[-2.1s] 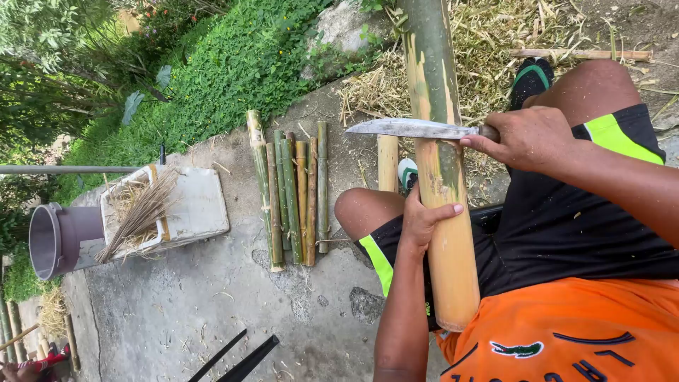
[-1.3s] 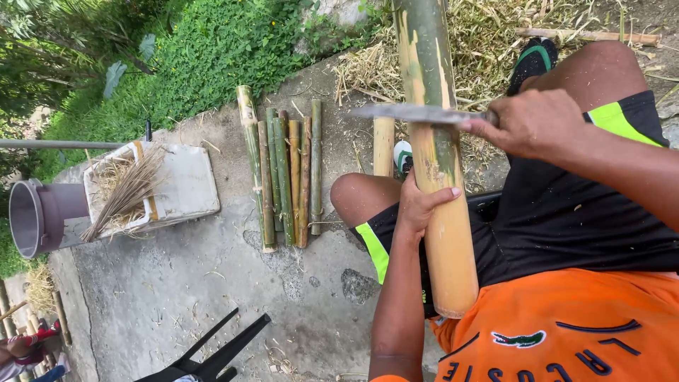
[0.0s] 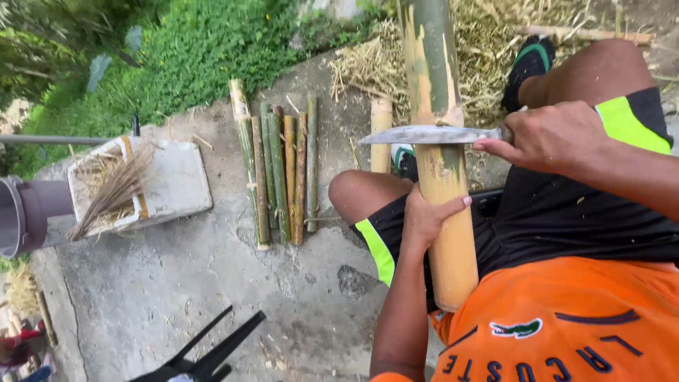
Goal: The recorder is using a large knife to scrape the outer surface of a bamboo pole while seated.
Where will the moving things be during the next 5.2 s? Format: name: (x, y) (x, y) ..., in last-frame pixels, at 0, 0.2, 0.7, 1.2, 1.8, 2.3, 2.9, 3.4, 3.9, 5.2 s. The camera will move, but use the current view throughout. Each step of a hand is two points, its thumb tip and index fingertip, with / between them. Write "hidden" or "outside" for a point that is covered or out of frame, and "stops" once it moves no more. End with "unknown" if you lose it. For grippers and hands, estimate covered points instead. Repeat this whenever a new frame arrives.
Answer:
large steel knife: (435, 135) (451, 128) (440, 185) (436, 140) (437, 120) (427, 161) (435, 118) (461, 71) (430, 100) (442, 171)
left hand: (467, 200)/(454, 187) (468, 206)/(456, 189) (467, 204)/(456, 184) (469, 206)/(454, 188) (466, 203)/(448, 187) (470, 205)/(454, 180) (472, 205)/(455, 183) (472, 205)/(453, 180) (471, 212)/(459, 192) (391, 170)/(407, 170)
right hand: (482, 150)/(527, 144) (496, 132)/(545, 117) (490, 172)/(532, 154) (481, 147)/(531, 136) (492, 121)/(553, 127) (475, 152)/(520, 140) (482, 127)/(521, 118) (512, 77)/(556, 64) (485, 91)/(517, 93) (485, 189)/(527, 180)

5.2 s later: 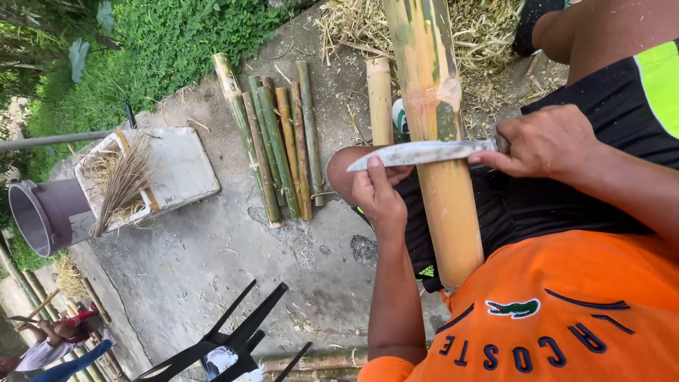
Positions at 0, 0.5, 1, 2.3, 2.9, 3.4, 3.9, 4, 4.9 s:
large steel knife: (426, 152) (423, 144) (419, 146) (431, 180) (426, 181) (439, 101) (438, 172) (438, 176) (426, 166)
left hand: (372, 158)/(390, 155) (366, 150)/(385, 150) (362, 154)/(378, 147) (378, 190)/(400, 191) (374, 186)/(395, 184) (387, 92)/(406, 100) (391, 175)/(412, 179) (389, 176)/(408, 178) (379, 168)/(396, 165)
right hand: (475, 165)/(521, 150) (469, 153)/(518, 137) (467, 162)/(521, 141) (474, 193)/(528, 180) (471, 196)/(524, 180) (486, 120)/(527, 117) (482, 183)/(518, 170) (485, 189)/(518, 172) (475, 180)/(507, 164)

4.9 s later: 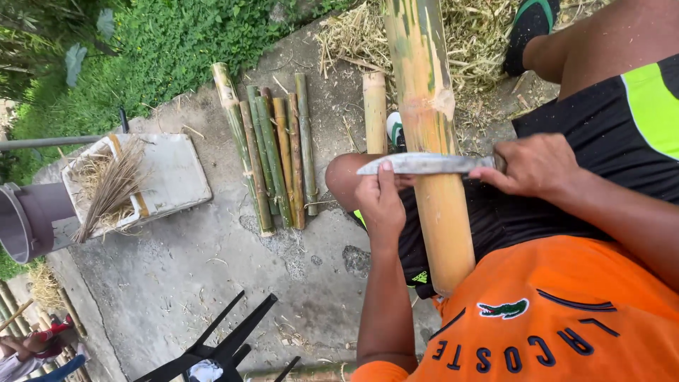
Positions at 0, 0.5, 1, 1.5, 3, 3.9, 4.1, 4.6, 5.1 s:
large steel knife: (430, 163) (440, 169) (434, 164) (441, 92) (437, 196) (436, 170) (434, 179) (434, 162) (419, 102)
left hand: (385, 162)/(401, 161) (391, 164)/(411, 169) (387, 166)/(406, 160) (445, 169)/(397, 147) (373, 192)/(393, 196) (380, 180)/(397, 179) (380, 181)/(395, 178) (381, 171)/(396, 167) (362, 113)/(378, 112)
right hand: (477, 180)/(508, 166) (484, 181)/(523, 170) (482, 178)/(522, 163) (482, 116)/(518, 117) (488, 208)/(530, 199) (481, 183)/(535, 168) (481, 192)/(535, 177) (479, 174)/(525, 161) (467, 114)/(519, 100)

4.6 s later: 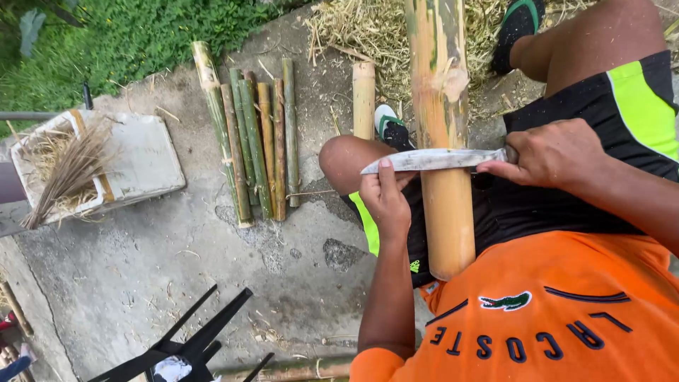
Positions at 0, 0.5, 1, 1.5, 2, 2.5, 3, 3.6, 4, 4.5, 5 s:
large steel knife: (438, 159) (425, 98) (421, 92) (431, 149) (449, 173) (431, 127) (424, 73) (417, 76) (433, 141) (447, 170) (438, 126)
left hand: (385, 166)/(400, 163) (367, 108)/(382, 108) (359, 94)/(374, 92) (379, 156)/(393, 149) (403, 166)/(417, 166) (380, 127)/(396, 124) (368, 75)/(386, 79) (361, 76)/(378, 76) (383, 139)/(398, 137) (403, 162)/(416, 159) (394, 121)/(408, 123)
right hand: (482, 171)/(525, 159) (472, 111)/(521, 99) (467, 112)/(514, 99) (475, 165)/(517, 149) (489, 190)/(516, 172) (475, 142)/(515, 129) (472, 92)/(519, 79) (467, 98)/(511, 83) (477, 155)/(516, 141) (488, 180)/(518, 167) (479, 146)/(514, 138)

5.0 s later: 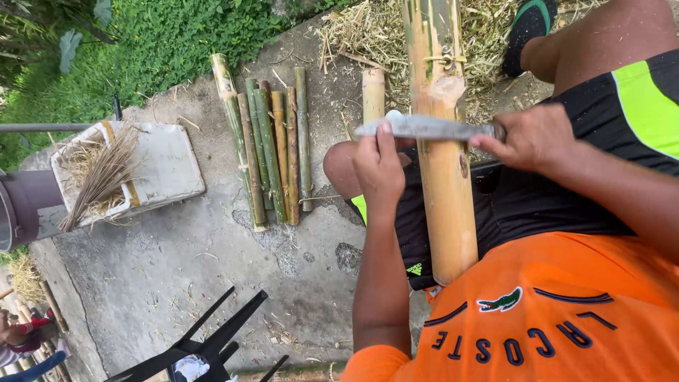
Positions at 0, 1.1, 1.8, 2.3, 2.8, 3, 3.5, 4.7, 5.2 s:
large steel knife: (430, 128) (422, 75) (433, 123) (432, 94) (432, 76) (436, 149) (416, 81) (427, 80) (423, 83)
left hand: (384, 124)/(399, 126) (379, 71)/(393, 78) (395, 115)/(406, 120) (396, 85)/(407, 92) (390, 70)/(406, 76) (385, 146)/(406, 147) (355, 88)/(379, 88) (363, 81)/(383, 79) (366, 91)/(387, 93)
right hand: (471, 147)/(507, 139) (465, 93)/(501, 93) (473, 139)/(497, 135) (473, 113)/(500, 114) (477, 101)/(507, 98) (480, 164)/(524, 156) (465, 84)/(518, 79) (486, 68)/(535, 42) (478, 92)/(552, 81)

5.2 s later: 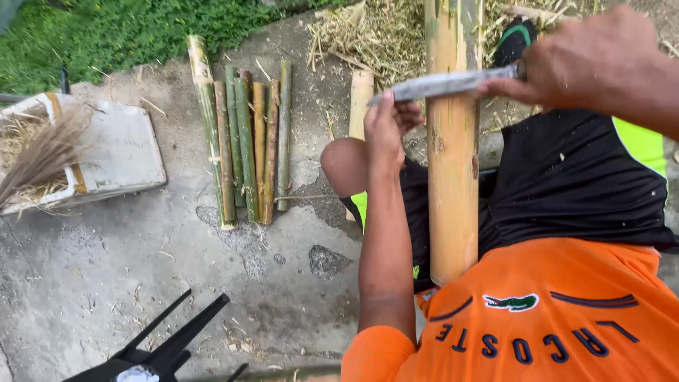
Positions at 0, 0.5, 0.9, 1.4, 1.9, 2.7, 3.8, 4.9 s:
large steel knife: (446, 83) (456, 95) (450, 102) (450, 81) (443, 76) (450, 30) outside (442, 72)
left hand: (385, 87)/(406, 91) (391, 96)/(413, 99) (388, 91)/(409, 95) (391, 98)/(411, 102) (387, 85)/(408, 88) (382, 52)/(404, 56) outside (383, 66)/(404, 71)
right hand: (501, 95)/(572, 90) (508, 98)/(556, 75) (502, 102)/(564, 93) (503, 88)/(576, 92) (502, 87)/(578, 89) (500, 73)/(569, 73) unknown

